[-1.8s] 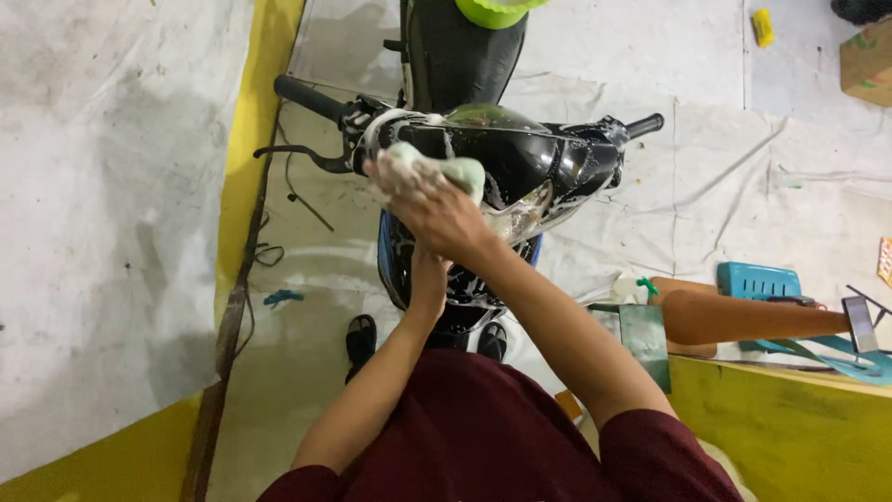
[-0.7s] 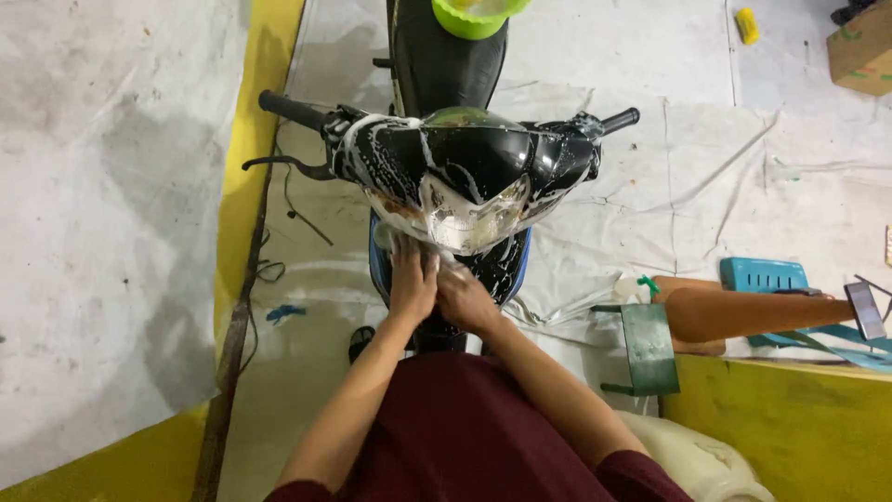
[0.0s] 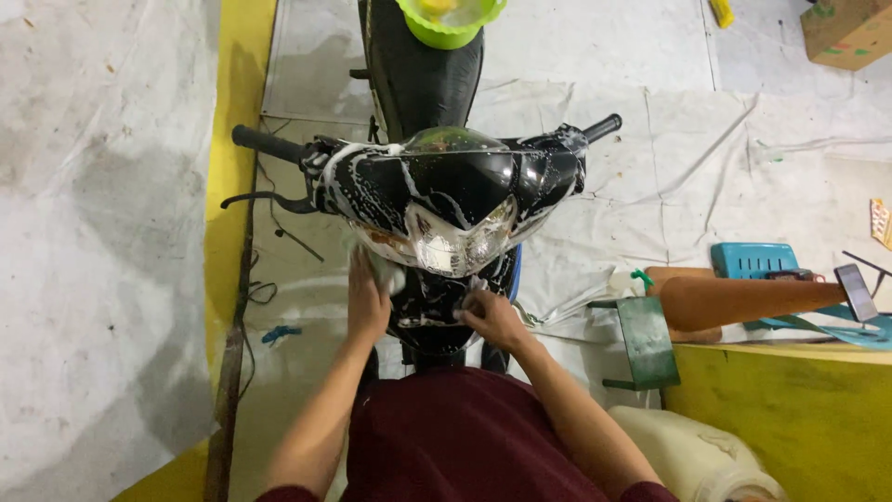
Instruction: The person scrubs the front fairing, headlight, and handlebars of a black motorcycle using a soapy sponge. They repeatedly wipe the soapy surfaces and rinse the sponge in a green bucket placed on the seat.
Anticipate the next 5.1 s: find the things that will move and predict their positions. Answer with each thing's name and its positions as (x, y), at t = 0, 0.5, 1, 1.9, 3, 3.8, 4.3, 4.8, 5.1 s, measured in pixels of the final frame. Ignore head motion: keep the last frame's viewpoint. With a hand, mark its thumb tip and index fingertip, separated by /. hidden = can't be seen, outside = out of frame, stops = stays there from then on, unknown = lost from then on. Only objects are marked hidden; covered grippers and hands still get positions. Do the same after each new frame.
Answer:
pale green soapy sponge: (385, 275) (387, 278) (388, 281) (516, 274) (486, 278) (500, 272) (478, 276) (443, 284) (437, 281)
left hand: (387, 274)/(362, 247) (382, 229)/(368, 202) (401, 294)/(387, 278) (437, 292)/(411, 259) (409, 262)/(405, 247) (422, 264)/(418, 246) (415, 258)/(406, 240) stops
right hand: (458, 315)/(467, 311) (451, 317)/(454, 309) (446, 316)/(445, 309) (510, 279)/(524, 268) (482, 283)/(490, 258) (487, 266)/(507, 242) (471, 282)/(485, 253) (440, 311)/(434, 300) (441, 306)/(434, 283)

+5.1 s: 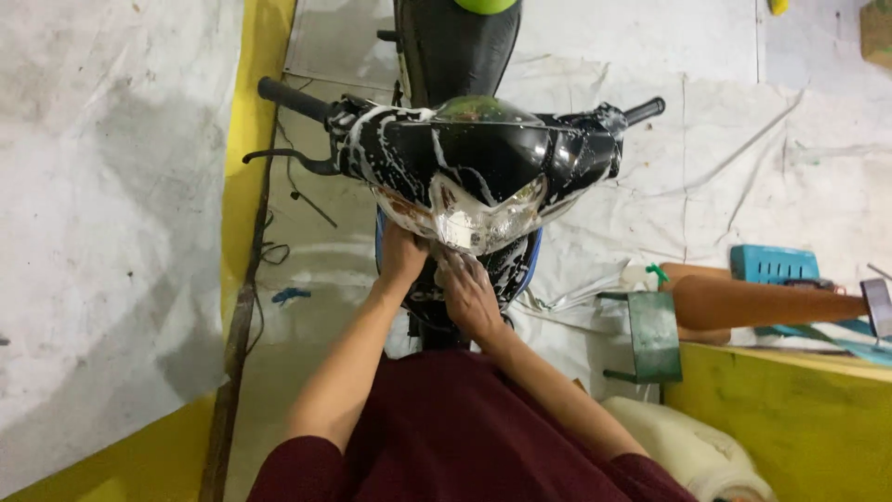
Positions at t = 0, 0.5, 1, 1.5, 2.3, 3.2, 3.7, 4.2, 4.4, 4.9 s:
pale green soapy sponge: (447, 259) (451, 253) (457, 262) (400, 225) (513, 248) (389, 208) (431, 300) (532, 259) (501, 248) (428, 255)
left hand: (426, 231)/(421, 216) (426, 226)/(420, 210) (437, 224)/(423, 204) (370, 249)/(365, 256) (444, 258)/(425, 225) (372, 272)/(394, 274) (400, 268)/(386, 263) (438, 281)/(427, 277) (459, 290)/(446, 281) (418, 283)/(418, 283)
right hand: (449, 285)/(444, 261) (451, 294)/(448, 262) (447, 298)/(442, 264) (409, 247)/(399, 217) (515, 257)/(526, 228) (391, 247)/(382, 228) (433, 331)/(417, 313) (534, 259)/(540, 250) (495, 263)/(495, 246) (434, 286)/(410, 267)

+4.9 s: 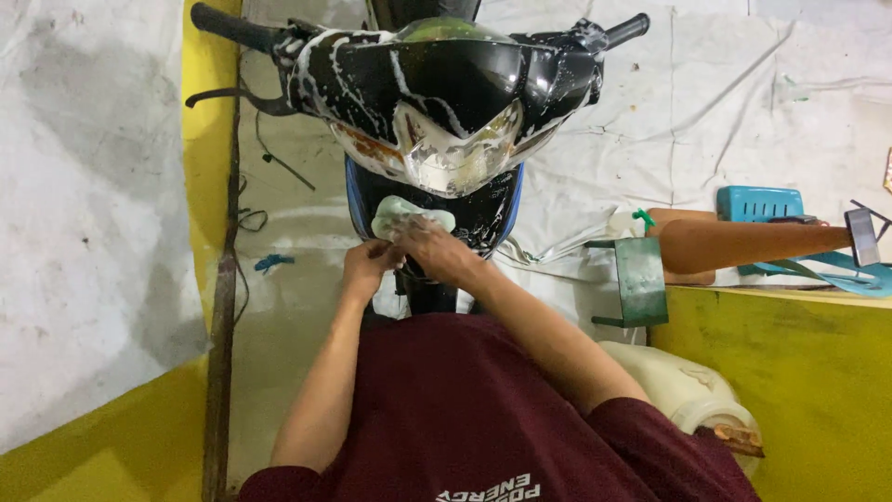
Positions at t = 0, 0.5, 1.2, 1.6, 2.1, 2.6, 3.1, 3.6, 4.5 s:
pale green soapy sponge: (407, 218) (473, 217) (479, 201) (522, 166) (461, 198) (445, 218) (470, 220) (493, 203) (512, 55)
left hand: (398, 248)/(399, 249) (398, 238)/(399, 236) (446, 201)/(422, 165) (449, 207)/(415, 169) (450, 211)/(433, 181) (429, 224)/(426, 202) (457, 216)/(453, 198) (388, 207)/(395, 209) (415, 189)/(426, 193)
right hand: (415, 251)/(388, 231) (487, 215)/(481, 206) (465, 218)/(462, 205) (510, 158)/(521, 147) (467, 223)/(467, 213) (452, 232)/(458, 203) (481, 220)/(468, 208) (502, 202)/(514, 183) (478, 75)/(524, 22)

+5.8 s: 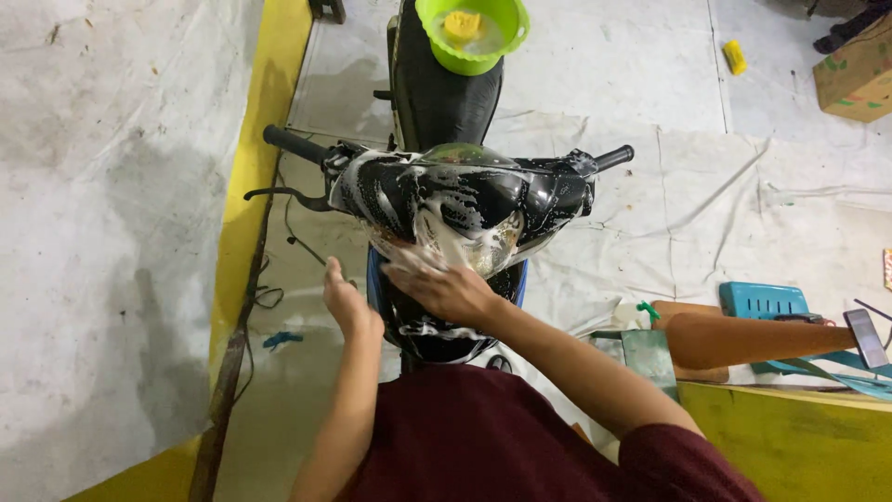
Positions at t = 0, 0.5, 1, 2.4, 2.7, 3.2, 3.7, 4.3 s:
pale green soapy sponge: (415, 259) (569, 240) (435, 185) (422, 183) (407, 216) (513, 268) (497, 181) (502, 180)
left hand: (332, 259)/(331, 263) (359, 246)/(326, 234) (379, 220)/(352, 191) (348, 204)/(353, 185) (342, 207)/(340, 188) (385, 251)/(365, 237) (461, 276)/(467, 273) (412, 258)/(436, 257)
right hand: (422, 294)/(388, 276) (566, 249)/(569, 228) (428, 223)/(424, 172) (371, 173)/(393, 160) (383, 247)/(358, 206) (504, 281)/(490, 267) (496, 222)/(494, 168) (486, 196)/(492, 167)

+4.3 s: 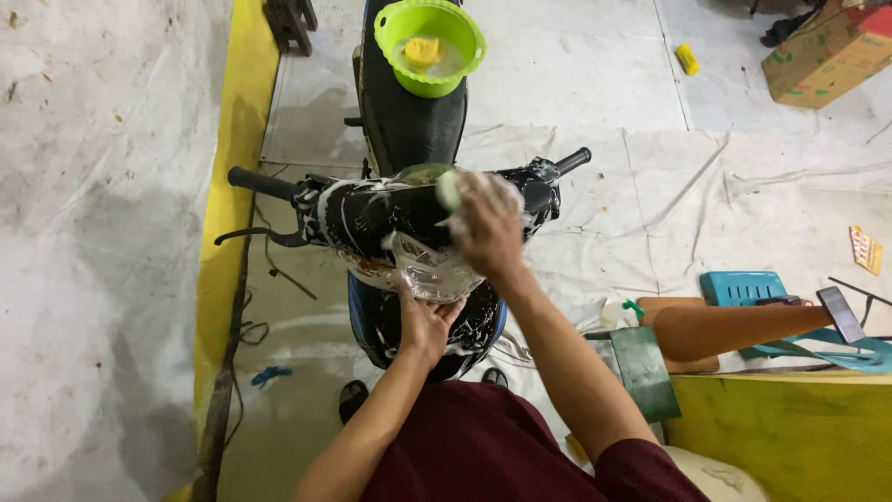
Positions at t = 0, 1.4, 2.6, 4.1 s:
pale green soapy sponge: (471, 195) (403, 290) hidden hidden
left hand: (393, 279)/(419, 275) (324, 305)/(357, 276) (423, 296)/(412, 266) (394, 256)/(389, 238)
right hand: (458, 212)/(460, 183) (401, 316)/(381, 293) (491, 261)/(496, 250) (447, 323)/(443, 319)

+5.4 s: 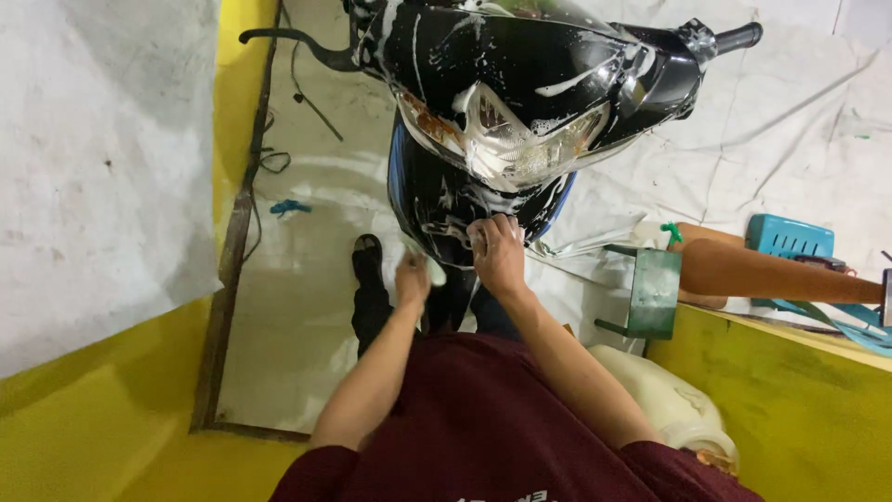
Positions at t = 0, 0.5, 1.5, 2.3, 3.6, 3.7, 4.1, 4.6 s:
pale green soapy sponge: (424, 265) (395, 173) (429, 168) (437, 216) (517, 203) (549, 186) (529, 202) (530, 198)
left hand: (421, 254)/(406, 245) (410, 192)/(400, 173) (449, 188)/(440, 175) (406, 208)/(412, 211) (461, 181)/(445, 147) (472, 188)/(459, 149) (472, 183)/(461, 144) (466, 181)/(458, 144)
right hand: (474, 233)/(473, 230) (478, 236)/(475, 230) (483, 238)/(476, 227) (444, 247)/(440, 214) (498, 214)/(508, 192) (543, 186)/(584, 158) (519, 220)/(529, 191) (526, 210)/(533, 185)

